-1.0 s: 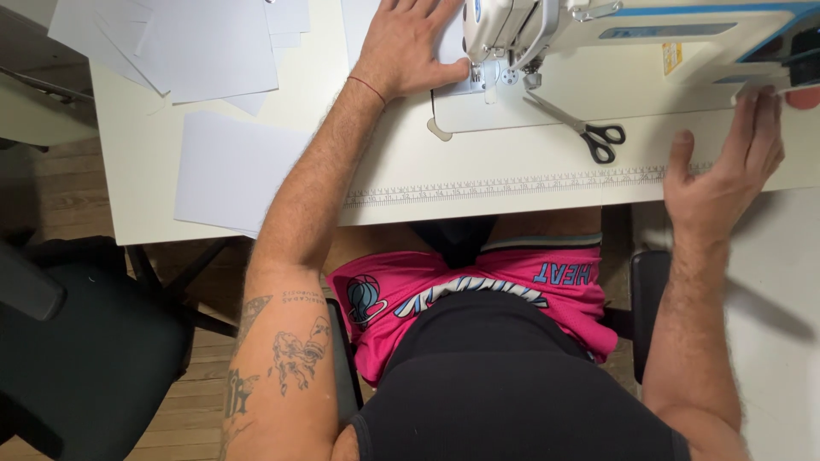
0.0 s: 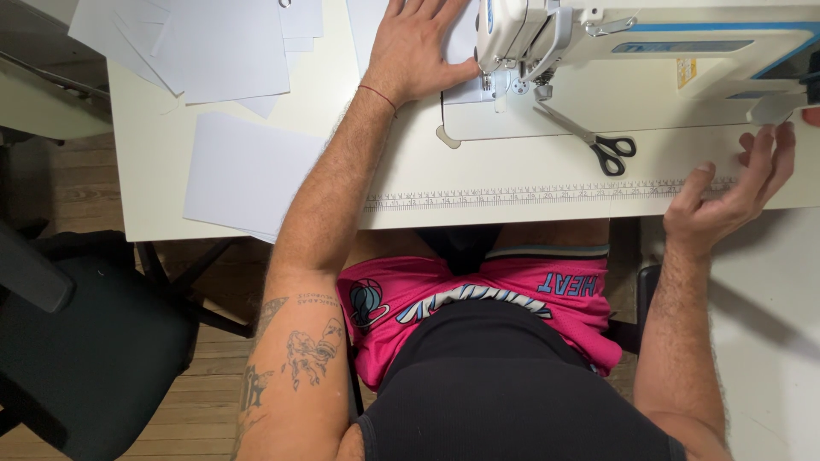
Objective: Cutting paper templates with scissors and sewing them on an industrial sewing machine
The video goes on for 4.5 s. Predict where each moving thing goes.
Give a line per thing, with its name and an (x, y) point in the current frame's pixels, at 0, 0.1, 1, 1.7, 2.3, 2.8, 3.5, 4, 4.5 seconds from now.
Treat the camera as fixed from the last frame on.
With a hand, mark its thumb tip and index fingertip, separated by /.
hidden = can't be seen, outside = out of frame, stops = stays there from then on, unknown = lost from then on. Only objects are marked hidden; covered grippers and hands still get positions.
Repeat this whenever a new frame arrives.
black-handled scissors: (591, 140) (591, 140) (599, 137) (571, 158) (530, 167) (488, 120) (510, 132) (493, 118) (488, 112)
white paper template with folded edge: (384, 38) (385, 38) (380, 85) (425, 148) (440, 168) (443, 166) (432, 164) stops
left hand: (476, 63)/outside (474, 60)/outside (453, 48)/(376, 21) (442, 92)/(399, 84) (439, 100)/(432, 114) (439, 98)/(432, 111) (421, 98)/(417, 109) (417, 99)/(415, 95) (414, 99)/(414, 95)
right hand: (712, 166)/(766, 126) (712, 169)/(766, 128) (623, 163)/(638, 130) (600, 174)/(593, 144) (556, 191)/(542, 173) (500, 136)/(489, 140) (524, 152)/(507, 159) (501, 140)/(497, 150) (495, 133)/(493, 145)

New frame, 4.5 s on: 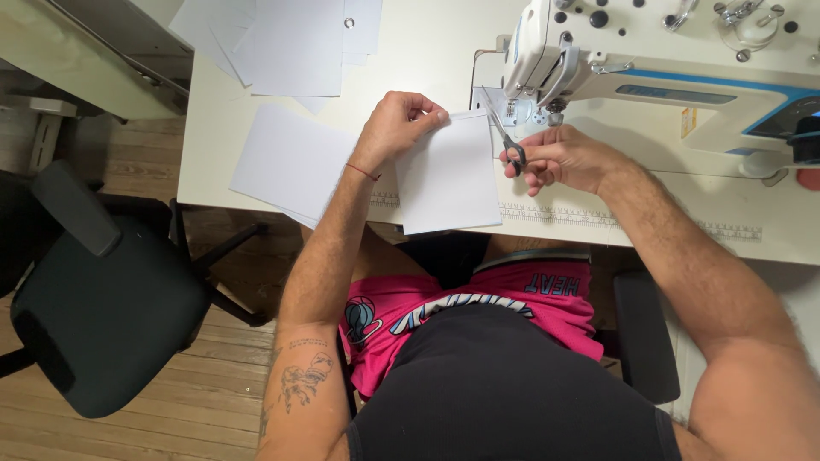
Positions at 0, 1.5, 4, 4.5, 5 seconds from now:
black-handled scissors: (505, 137) (636, 164) hidden hidden hidden
white paper template with folded edge: (447, 173) (306, 33) hidden hidden hidden
left hand: (442, 118)/(442, 115) (260, 24)/(252, 21) unknown
right hand: (509, 154)/(506, 166) (650, 194)/(654, 189) outside outside outside

